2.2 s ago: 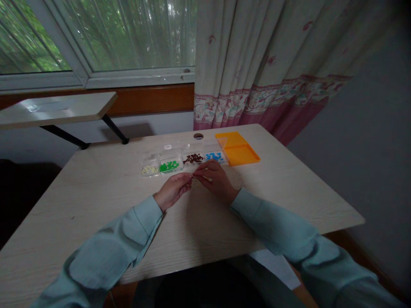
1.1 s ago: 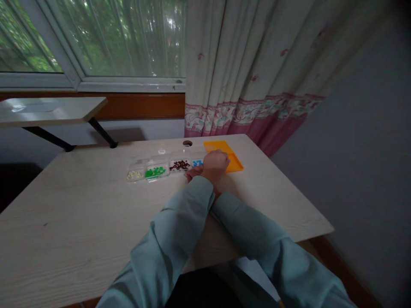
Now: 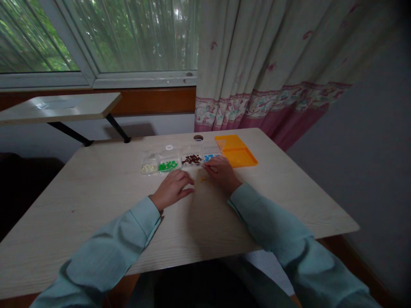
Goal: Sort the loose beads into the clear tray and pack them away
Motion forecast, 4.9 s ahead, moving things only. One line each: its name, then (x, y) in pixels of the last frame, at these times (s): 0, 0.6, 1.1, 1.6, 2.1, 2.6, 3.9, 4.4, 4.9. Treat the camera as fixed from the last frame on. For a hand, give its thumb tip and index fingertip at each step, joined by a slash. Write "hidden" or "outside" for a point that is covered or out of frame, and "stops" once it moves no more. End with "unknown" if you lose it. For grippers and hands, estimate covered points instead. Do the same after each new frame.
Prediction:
left hand: (195, 191)/(194, 185) (193, 184)/(192, 180) (188, 182)/(188, 179) (194, 182)/(193, 178) (198, 173)/(196, 172) (233, 157)/(229, 157) (200, 181)/(198, 180) (200, 180)/(198, 179) (211, 170)/(209, 170)
right hand: (203, 166)/(203, 168) (202, 181)/(199, 179) (197, 185)/(195, 185) (200, 179)/(199, 179) (210, 167)/(210, 168) (239, 157)/(237, 157) (207, 178)/(206, 179) (210, 178)/(208, 178) (227, 161)/(226, 162)

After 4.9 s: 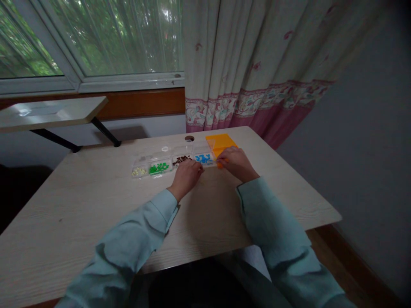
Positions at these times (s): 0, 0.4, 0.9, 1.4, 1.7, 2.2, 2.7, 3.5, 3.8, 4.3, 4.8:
left hand: (202, 170)/(200, 170) (219, 159)/(216, 158) (189, 171)/(187, 169) (191, 170)/(188, 170) (192, 170)/(189, 170) (223, 157)/(219, 156) (195, 179)/(194, 178) (191, 178)/(192, 176) (191, 179)/(193, 176) (189, 159)/(191, 161) (190, 164)/(191, 167)
right hand: (217, 161)/(217, 161) (231, 155)/(229, 157) (206, 173)/(205, 174) (204, 181)/(202, 182) (205, 179)/(203, 180) (231, 156)/(229, 157) (206, 182)/(203, 183) (213, 174)/(210, 176) (226, 156)/(224, 158) (226, 155)/(225, 156) (198, 167)/(195, 163)

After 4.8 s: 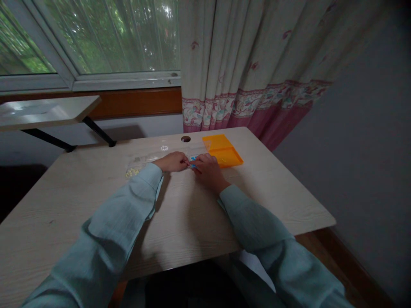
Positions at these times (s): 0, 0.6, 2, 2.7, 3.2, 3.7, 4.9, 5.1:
left hand: (185, 165)/(187, 168) (188, 170)/(185, 169) (106, 170)/(110, 166) (126, 168)/(121, 153) (133, 172)/(128, 155) (128, 172)/(134, 169) (145, 161)/(145, 148) (142, 163)/(146, 154)
right hand: (193, 168)/(191, 164) (192, 170)/(191, 166) (216, 151)/(213, 146) (183, 159)/(179, 145) (182, 158)/(178, 145) (183, 160)/(178, 148) (190, 158)/(182, 150) (187, 159)/(183, 155)

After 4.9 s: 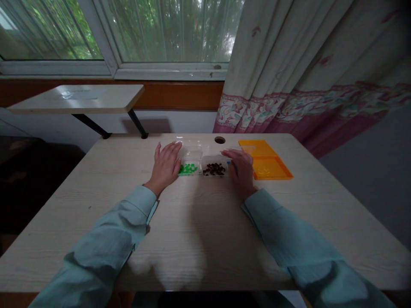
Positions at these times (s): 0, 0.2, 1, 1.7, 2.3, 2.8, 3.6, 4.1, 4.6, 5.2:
orange plastic hinged case: (266, 161) (266, 161) (266, 161) (266, 161) (266, 161) (266, 161) (266, 161) (266, 160) (269, 164) (273, 168)
left hand: (181, 160)/(183, 145) (178, 162)/(183, 152) (184, 171)/(188, 164) stops
right hand: (232, 163)/(223, 153) (228, 164)/(222, 158) (217, 183)/(212, 173) (212, 188)/(210, 171) (235, 160)/(237, 145) (247, 173)/(242, 164) (266, 151)/(263, 150) (269, 150)/(275, 153) unknown

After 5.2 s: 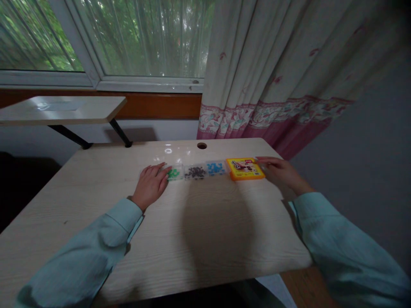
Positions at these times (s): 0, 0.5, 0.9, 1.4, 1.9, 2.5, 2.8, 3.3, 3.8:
clear box of blue beads: (216, 169) (216, 169) (216, 169) (218, 157) (242, 165) (244, 168) stops
clear box of brown beads: (195, 172) (195, 172) (195, 172) (195, 172) (195, 172) (195, 172) (232, 156) (244, 160) (246, 162)
left hand: (167, 178)/(171, 168) (168, 178)/(171, 168) (167, 178)/(171, 168) (167, 178)/(171, 168) (168, 178)/(171, 168) (168, 178)/(171, 168) (168, 178)/(172, 168) (172, 182)/(172, 168) (175, 187)/(175, 168)
right hand: (262, 164)/(257, 164) (238, 176)/(236, 163) (234, 176)/(233, 159) (222, 165)/(216, 148) (247, 171)/(239, 155) (196, 182)/(191, 164) (235, 164)/(231, 148) (237, 168)/(234, 152) (186, 187)/(181, 170)

